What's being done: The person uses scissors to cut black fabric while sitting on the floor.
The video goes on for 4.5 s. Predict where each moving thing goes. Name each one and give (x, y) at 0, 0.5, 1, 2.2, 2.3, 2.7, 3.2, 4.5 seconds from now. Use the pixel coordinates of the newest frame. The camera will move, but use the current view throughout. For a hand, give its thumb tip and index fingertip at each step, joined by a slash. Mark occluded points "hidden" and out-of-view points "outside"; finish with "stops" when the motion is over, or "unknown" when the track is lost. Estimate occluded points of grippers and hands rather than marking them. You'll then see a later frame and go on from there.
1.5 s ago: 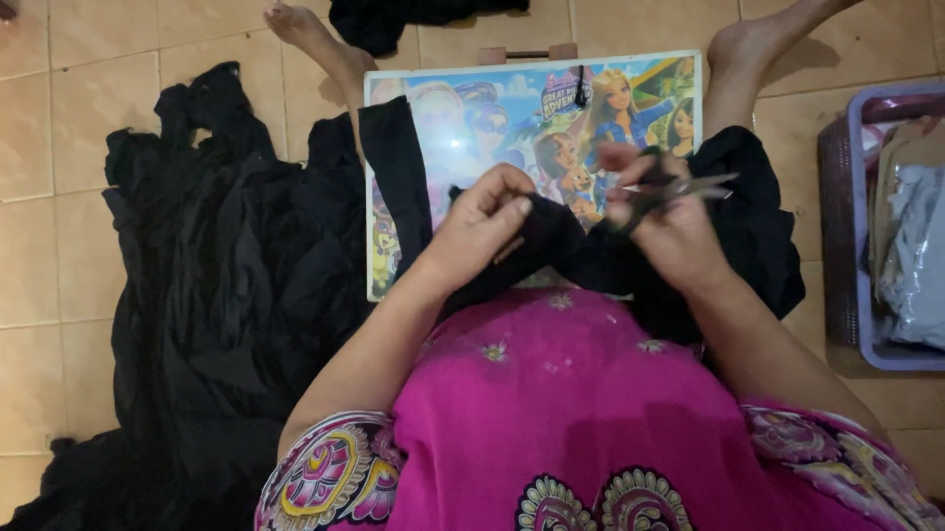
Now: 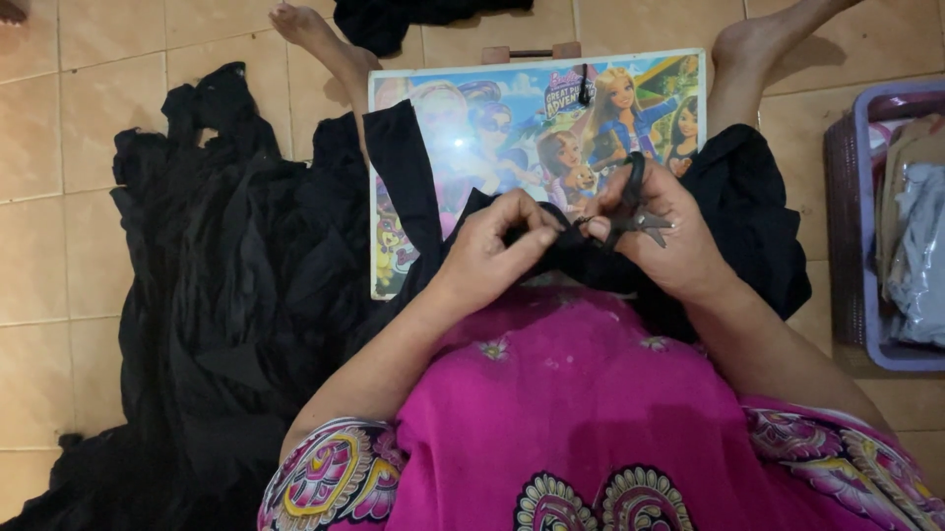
black-handled scissors: (635, 215) (607, 218) (574, 229) (516, 250) (505, 256) (566, 237) (589, 277) (613, 207)
black garment: (564, 251) (546, 244) (542, 249) (487, 259) (486, 256) (508, 253) (529, 255) (536, 248)
left hand: (549, 236)/(550, 228) (524, 210)/(534, 198) (521, 206)/(529, 194) (434, 356)/(468, 361) (407, 379)/(441, 385) (497, 230)/(502, 213) (534, 268)/(533, 263) (512, 235)/(516, 226)
right hand: (582, 223)/(601, 194) (588, 240)/(603, 231) (588, 270)/(625, 248) (517, 269)/(507, 247) (523, 267)/(501, 249) (539, 244)/(543, 214) (556, 281)/(556, 259) (567, 217)/(582, 191)

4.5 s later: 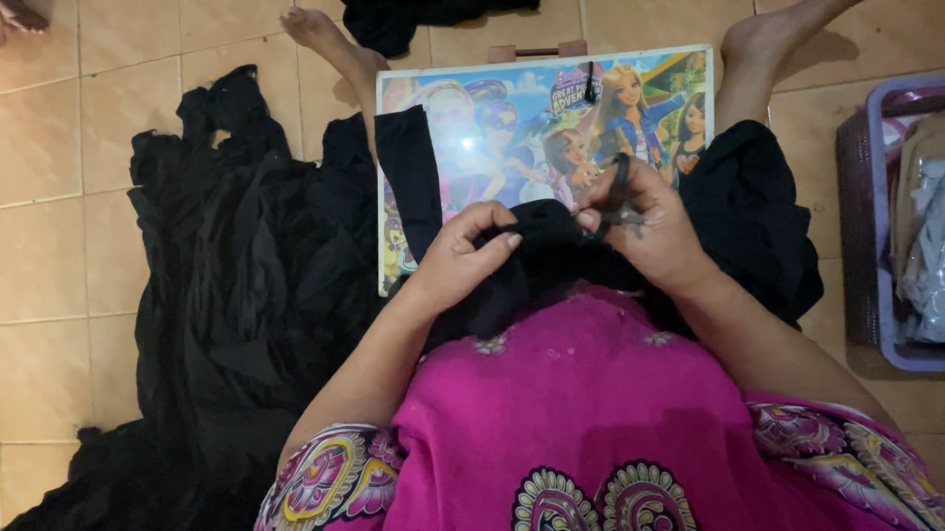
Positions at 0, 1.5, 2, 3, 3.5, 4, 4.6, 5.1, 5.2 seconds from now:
black-handled scissors: (620, 209) (631, 222) (635, 214) (592, 251) (616, 225) (602, 220) (578, 228) (652, 172) (613, 210)
black garment: (543, 251) (554, 258) (551, 247) (561, 265) (560, 254) (566, 267) (546, 250) (565, 254) (569, 256)
left hand: (519, 238)/(523, 229) (550, 237)/(553, 231) (524, 211)/(526, 204) (559, 237)/(558, 232) (550, 228)/(554, 205) (566, 238)/(570, 223) (526, 207)/(532, 192) (552, 230)/(558, 214) (560, 238)/(565, 218)
right hand: (574, 219)/(589, 194) (581, 234)/(599, 192) (592, 229)/(594, 212) (583, 249)/(586, 220) (600, 225)/(601, 207) (596, 223)/(599, 211) (591, 262)/(629, 249) (609, 220)/(608, 213) (586, 236)/(593, 213)

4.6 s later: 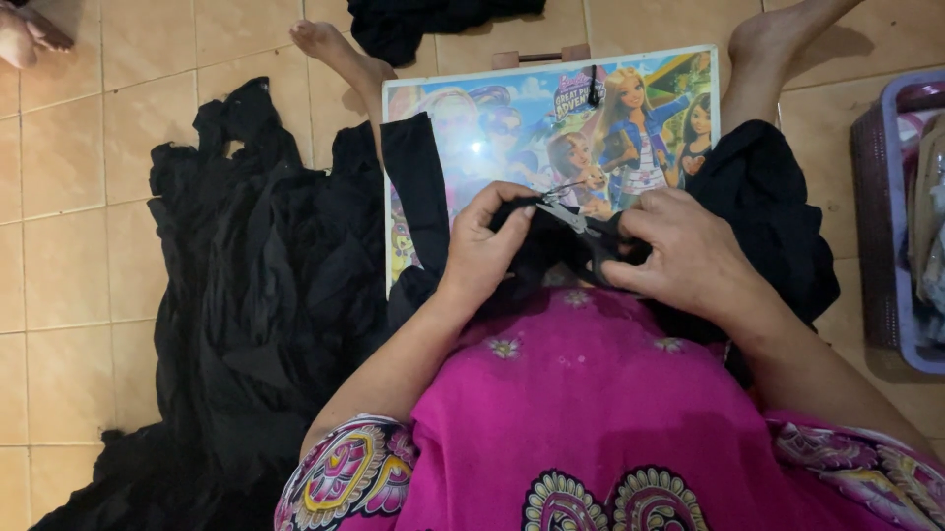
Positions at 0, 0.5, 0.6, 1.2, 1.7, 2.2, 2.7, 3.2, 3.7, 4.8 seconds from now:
black-handled scissors: (582, 229) (655, 171) (616, 210) (633, 217) (582, 229) (581, 239) (591, 231) (628, 209) (614, 205) (579, 236)
black garment: (549, 251) (568, 255) (572, 257) (552, 242) (549, 250) (548, 255) (557, 249) (567, 249) (567, 251) (543, 255)
left hand: (529, 208)/(535, 193) (555, 230)/(561, 215) (563, 239)/(568, 219) (525, 220)/(528, 211) (536, 220)/(534, 208) (535, 223)/(536, 211) (533, 223)/(535, 213) (548, 237)/(549, 224) (558, 246)/(556, 230) (526, 218)/(523, 214)
right hand: (595, 263)/(634, 249) (612, 220)/(612, 213) (590, 237)/(597, 213) (599, 235)/(607, 223) (594, 263)/(625, 251) (596, 271)/(625, 252) (596, 270)/(627, 254) (613, 240)/(624, 230) (591, 220)/(599, 199) (595, 271)/(629, 246)

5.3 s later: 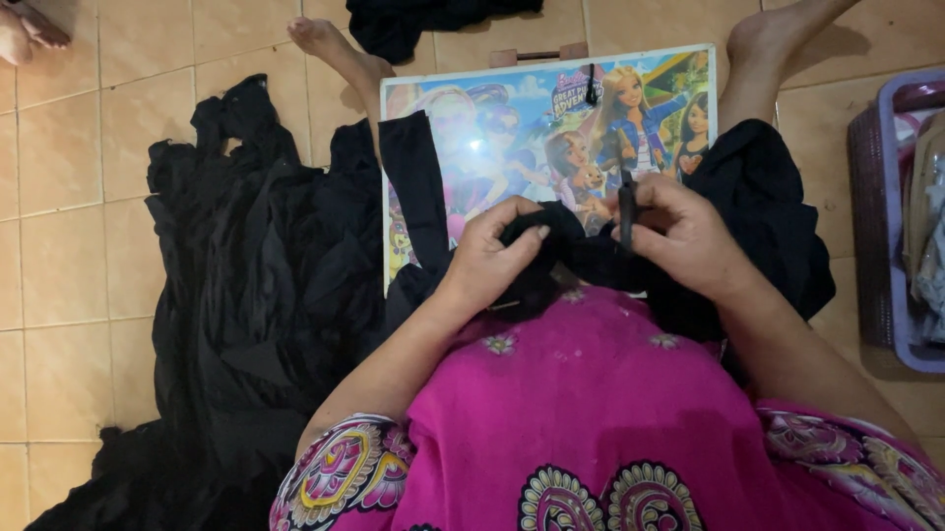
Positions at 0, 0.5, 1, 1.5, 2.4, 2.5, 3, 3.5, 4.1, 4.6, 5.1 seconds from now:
black-handled scissors: (626, 199) (671, 186) (684, 179) (710, 152) (644, 187) (680, 171) (668, 180) (586, 218) (638, 196) (613, 205) (654, 177)
black garment: (558, 251) (518, 252) (525, 238) (546, 239) (546, 235) (542, 232) (533, 238) (530, 239) (572, 243) (563, 237) (558, 233)
left hand: (545, 233)/(550, 222) (448, 199)/(446, 176) (505, 195)/(500, 167) (544, 217)/(545, 197) (532, 218)/(514, 188) (513, 248)/(492, 222) (493, 224)/(494, 224) (502, 205)/(501, 206) (561, 223)/(564, 211) (543, 211)/(544, 208) (527, 203)/(536, 202)
right hand: (608, 232)/(621, 215) (627, 201)/(636, 184) (655, 198)/(651, 207) (671, 181)/(660, 193) (608, 209)/(622, 192) (626, 196)/(634, 187) (613, 208)/(615, 199) (566, 249)/(577, 213) (592, 214)/(613, 185) (581, 220)/(601, 194) (599, 208)/(619, 184)

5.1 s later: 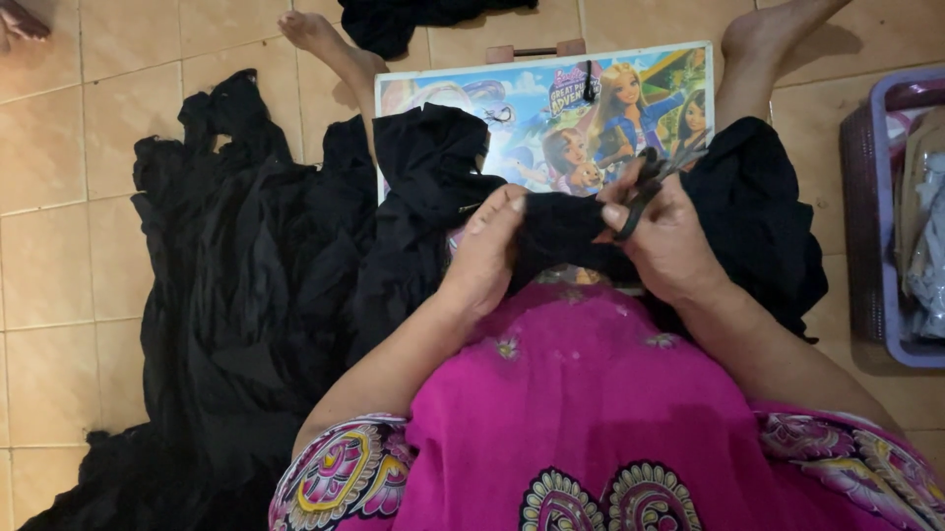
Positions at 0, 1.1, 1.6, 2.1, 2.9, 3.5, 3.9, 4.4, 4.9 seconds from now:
black-handled scissors: (654, 180) (607, 238) (601, 236) (575, 258) (599, 227) (586, 231) (585, 229) (630, 191) (647, 183)
left hand: (527, 205)/(535, 204) (525, 199)/(527, 192) (545, 217)/(545, 208) (562, 236)/(563, 225) (570, 245)/(579, 224) (526, 203)/(532, 186) (538, 216)/(542, 201) (553, 229)/(556, 197) (544, 230)/(544, 218)
right hand: (599, 210)/(619, 187) (590, 255)/(619, 246) (602, 254)/(627, 245) (577, 244)/(578, 228) (602, 229)/(599, 214) (595, 260)/(630, 245) (594, 255)/(628, 240) (603, 224)/(610, 219) (607, 207)/(620, 189)

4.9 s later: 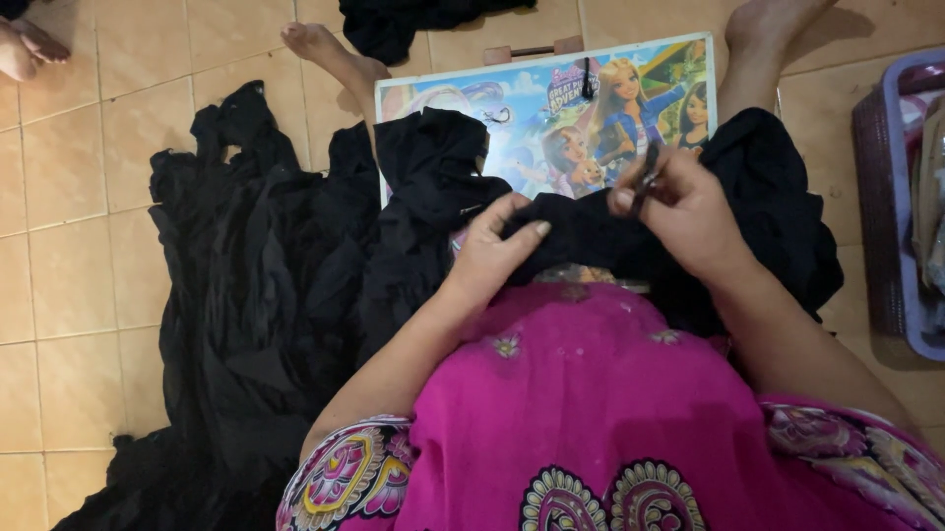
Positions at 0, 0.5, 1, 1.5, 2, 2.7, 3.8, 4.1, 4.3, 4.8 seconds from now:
black-handled scissors: (647, 177) (620, 217) (671, 189) (607, 201) (644, 198) (632, 215) (618, 195) (682, 143) (733, 144) (715, 183)
black garment: (567, 236) (570, 235) (573, 239) (570, 238) (564, 235) (490, 233) (528, 256) (533, 247) (506, 231) (498, 235)
left hand: (545, 228)/(544, 216) (546, 225)/(544, 209) (554, 241)/(554, 226) (570, 252)/(570, 195) (542, 218)/(544, 203) (462, 166)/(441, 137) (508, 266)/(518, 231) (503, 267)/(513, 227) (462, 228)/(448, 178) (429, 336)/(380, 280)
right hand: (607, 203)/(620, 184) (610, 237)/(620, 232) (614, 212)/(625, 186) (568, 215)/(590, 190) (591, 219)/(593, 196) (609, 241)/(614, 238) (552, 228)/(559, 173) (621, 159)/(641, 138) (660, 158)/(673, 137) (661, 206)/(649, 177)

